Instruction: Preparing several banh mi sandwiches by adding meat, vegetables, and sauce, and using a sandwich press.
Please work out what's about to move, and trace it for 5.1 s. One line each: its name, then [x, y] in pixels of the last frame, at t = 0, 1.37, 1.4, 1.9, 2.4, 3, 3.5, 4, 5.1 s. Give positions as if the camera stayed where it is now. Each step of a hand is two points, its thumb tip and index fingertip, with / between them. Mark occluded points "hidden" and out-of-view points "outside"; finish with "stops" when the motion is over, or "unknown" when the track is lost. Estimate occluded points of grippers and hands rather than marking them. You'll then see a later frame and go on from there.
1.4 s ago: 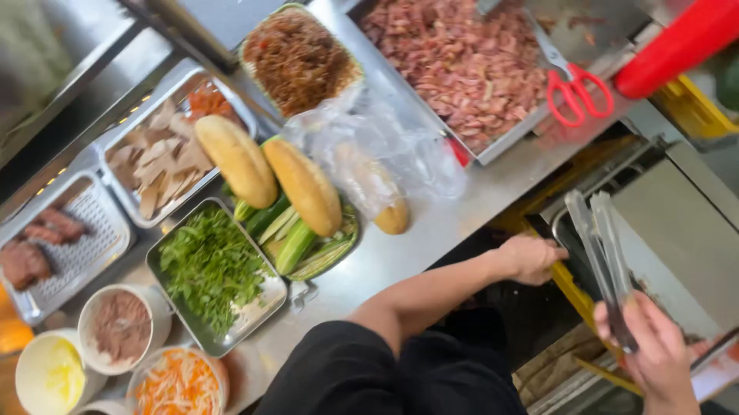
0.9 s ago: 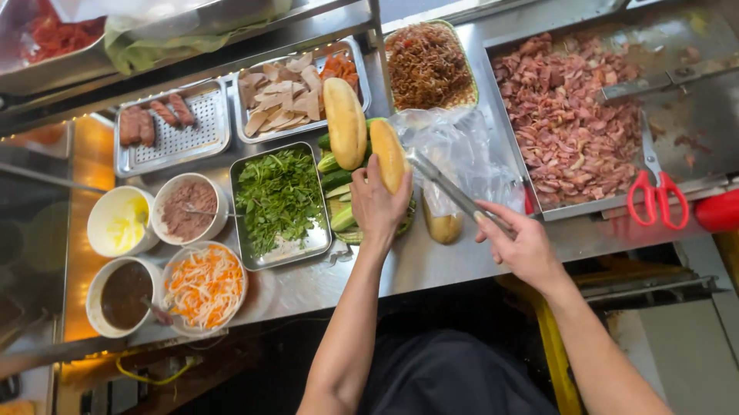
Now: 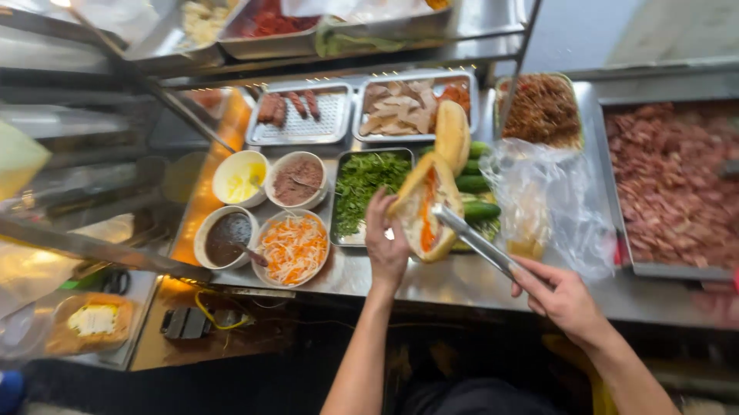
metal tongs: [483, 247] outside outside outside outside outside outside outside [654, 231]
split baguette roll: [428, 207] [600, 215] [605, 215] [654, 199] [650, 203] [621, 212] [653, 217] [532, 193] [404, 136]
left hand: [395, 218]/[393, 197] [663, 255]/[620, 189] [667, 255]/[625, 188] [731, 244]/[668, 172] [734, 249]/[668, 173] [705, 247]/[635, 182] [730, 261]/[661, 186] [619, 240]/[536, 174] [475, 144]/[450, 120]
right hand: [521, 280]/[511, 263] outside outside outside outside outside outside outside [683, 270]/[679, 240]

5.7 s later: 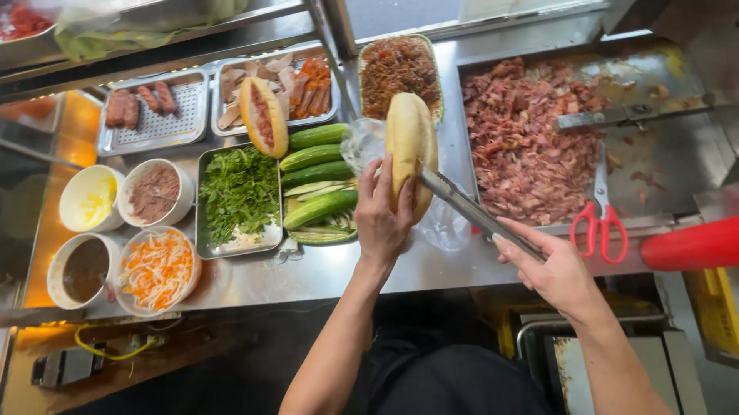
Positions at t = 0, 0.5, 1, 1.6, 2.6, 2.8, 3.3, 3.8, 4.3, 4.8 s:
metal tongs: [476, 212] [538, 218] [574, 215] [536, 198] [578, 214] [588, 231] [584, 226] [597, 221] [576, 231] [566, 211]
split baguette roll: [410, 152] [470, 176] [464, 182] [499, 170] [468, 170] [471, 175] [479, 179] [476, 187] [483, 189] [463, 189]
left hand: [409, 182]/[390, 156] [502, 215]/[462, 162] [498, 220]/[452, 161] [520, 219]/[466, 163] [508, 219]/[445, 159] [509, 224]/[448, 163] [476, 205]/[457, 164] [477, 214]/[453, 171] [475, 221]/[455, 173] [456, 228]/[437, 175]
right hand: [504, 249]/[499, 222] [571, 257]/[555, 237] [582, 244]/[594, 221] [547, 228]/[559, 210] [587, 254]/[605, 221] [594, 256]/[608, 231] [602, 258]/[616, 234] [607, 255]/[624, 225] [598, 268]/[606, 242] [574, 250]/[592, 220]

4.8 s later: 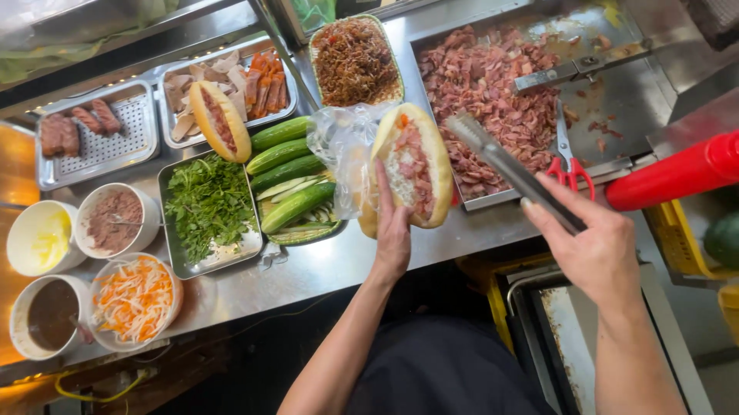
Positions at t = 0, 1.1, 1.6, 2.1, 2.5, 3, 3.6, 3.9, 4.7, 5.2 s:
metal tongs: [514, 172] [395, 205] [462, 251] [632, 305] [592, 295] [451, 308] [481, 291] [533, 250] [594, 169] [593, 167]
split baguette roll: [411, 165] [305, 185] [265, 109] [300, 108] stops
split baguette roll: [368, 213] [368, 213] [368, 213] [368, 213] [419, 189] [381, 281] [417, 241] [471, 204] [492, 156] [516, 136]
left hand: [410, 209]/[380, 157] [282, 212]/[261, 175] [290, 142]/[247, 93] [443, 223]/[435, 215] [433, 200]/[410, 189] [372, 299]/[343, 269] [408, 273]/[417, 250] [453, 230]/[446, 201] [517, 187]/[458, 141] [539, 179]/[483, 123]
right hand: [528, 210]/[540, 176] [417, 249]/[422, 204] [470, 293]/[491, 262] [633, 354]/[653, 329] [614, 332]/[618, 300] [482, 342]/[470, 317] [510, 325]/[497, 300] [577, 286]/[558, 260] [608, 197]/[617, 174] [611, 202]/[624, 174]

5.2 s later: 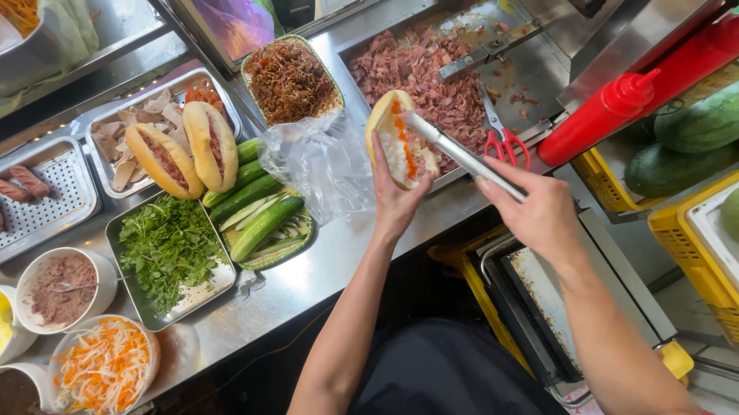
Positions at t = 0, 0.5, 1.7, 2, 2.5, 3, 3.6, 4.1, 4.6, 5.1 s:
metal tongs: [464, 157] [461, 193] [439, 158] [460, 164] [436, 175] [451, 191] [575, 330] outside [618, 394] [633, 374]
split baguette roll: [401, 139] [398, 139] [364, 178] [366, 178] [384, 181] [369, 210] [385, 205] stops
steel sandwich press lid: [577, 294] [577, 294] [577, 294] [577, 294] [577, 294] [577, 294] [577, 294] [577, 294] [709, 351] [695, 341]
left hand: [431, 176]/[370, 132] [432, 182]/[362, 138] [400, 209]/[328, 175] [400, 207]/[330, 175] [424, 217]/[352, 183] [391, 246]/[335, 198] [446, 305]/[439, 298] [519, 340]/[534, 328] [682, 309]/[693, 294] [682, 306]/[699, 292]
right hand: [483, 186]/[490, 159] [483, 221]/[488, 189] [452, 177]/[455, 153] [478, 187]/[479, 164] [452, 198]/[454, 169] [467, 220]/[477, 187] [560, 376]/[559, 362] outside [603, 405]/[618, 411] [617, 387]/[634, 390]

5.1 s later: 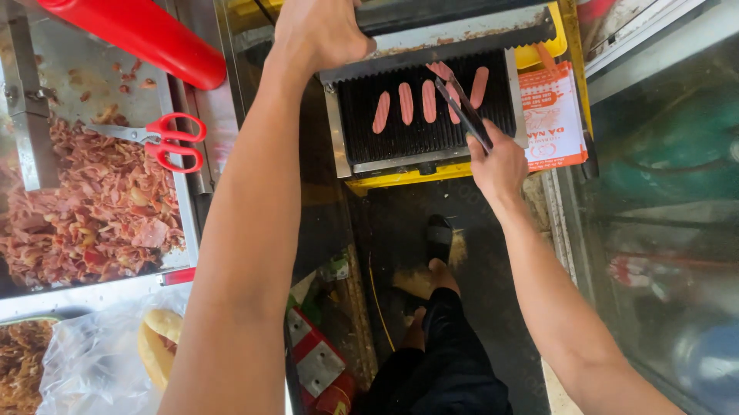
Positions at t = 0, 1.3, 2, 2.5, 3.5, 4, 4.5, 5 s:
metal tongs: [464, 113] [59, 315] [81, 327] [398, 182] [395, 111] [397, 106] [399, 99] [400, 108]
steel sandwich press lid: [439, 25] [400, 90] [400, 90] [400, 90] outside outside outside outside
pink sausage slice: [381, 112] hidden hidden hidden [363, 64] stops
pink sausage slice: [405, 104] [405, 104] [405, 104] [405, 104] [405, 104] [391, 83] [388, 88] [376, 89]
left hand: [365, 45]/[353, 10] outside outside [358, 212]/[353, 172] outside outside outside outside
right hand: [471, 140]/[482, 120] [104, 332]/[112, 306] [122, 333]/[127, 314] [424, 230]/[420, 207] [402, 133]/[411, 119] [406, 126]/[415, 106] [410, 119]/[414, 99] [411, 129]/[417, 113]

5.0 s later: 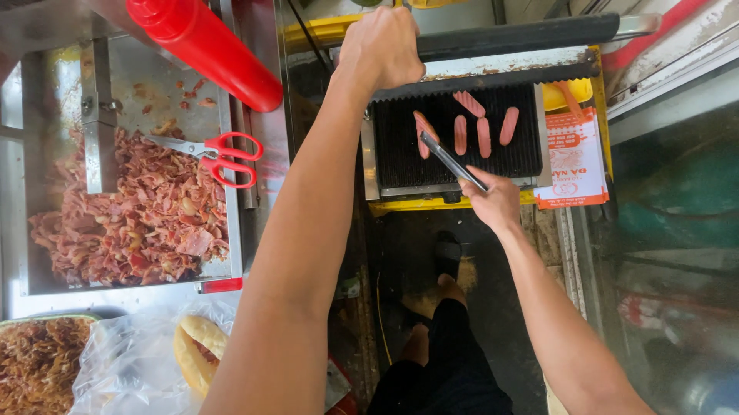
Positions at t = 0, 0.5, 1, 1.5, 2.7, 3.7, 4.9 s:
metal tongs: [453, 164] [551, 266] [290, 243] [167, 262] [141, 347] [139, 299] outside
split baguette roll: [201, 352] [201, 352] [201, 352] [215, 361] [206, 350] [234, 334] outside
steel sandwich press lid: [485, 52] [466, 110] [434, 129] [345, 242] stops
pink sausage slice: [426, 127] [484, 220] [195, 254] [96, 280] [90, 408] [151, 398] outside
pink sausage slice: [421, 139] [480, 237] [211, 264] [115, 295] [85, 346] [91, 337] outside
left hand: [402, 60]/[404, 50] [421, 178]/[419, 163] [394, 239]/[391, 216] outside outside outside/[162, 413] outside
right hand: [462, 184]/[467, 169] [588, 303]/[583, 271] [329, 256]/[315, 228] [193, 264]/[188, 237] [170, 330]/[157, 321] [162, 294]/[145, 278] outside

